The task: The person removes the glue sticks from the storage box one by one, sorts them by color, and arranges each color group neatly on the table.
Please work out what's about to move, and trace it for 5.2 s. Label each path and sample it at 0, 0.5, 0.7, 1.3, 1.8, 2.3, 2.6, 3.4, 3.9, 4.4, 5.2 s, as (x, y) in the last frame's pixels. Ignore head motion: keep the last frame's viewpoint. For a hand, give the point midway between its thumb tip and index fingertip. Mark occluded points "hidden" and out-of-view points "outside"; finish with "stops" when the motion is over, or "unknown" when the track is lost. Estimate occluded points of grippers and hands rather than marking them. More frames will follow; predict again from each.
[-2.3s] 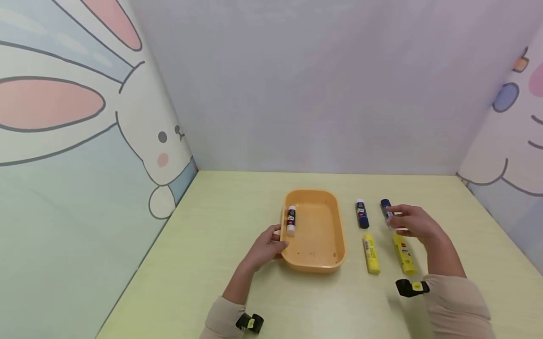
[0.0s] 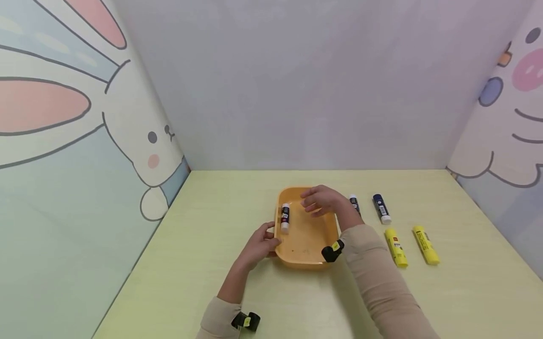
navy glue stick with white ends: (285, 218) (285, 218) (285, 218) (285, 218) (283, 218) (282, 217) (284, 215) (300, 213) (309, 213) (314, 210) (331, 207)
right hand: (302, 202) (293, 204) (293, 207) (287, 213) (282, 216) (282, 216) (284, 211) (301, 207) (309, 205) (315, 205) (334, 202)

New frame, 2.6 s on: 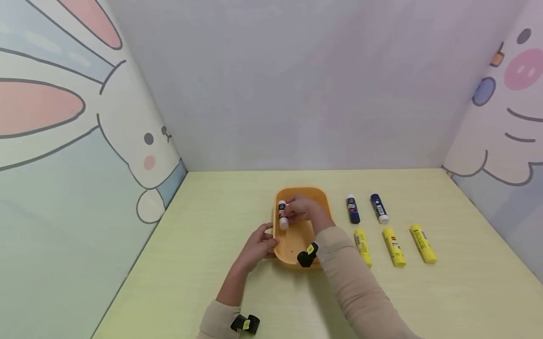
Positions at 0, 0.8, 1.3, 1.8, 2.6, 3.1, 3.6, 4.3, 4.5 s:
navy glue stick with white ends: (283, 215) (299, 213) (308, 213) (313, 210) (330, 207) (346, 208) (359, 209) (379, 208) (382, 207)
right hand: (283, 211) (299, 207) (307, 205) (314, 204) (332, 201) (348, 202) (363, 204) (384, 203) (389, 201)

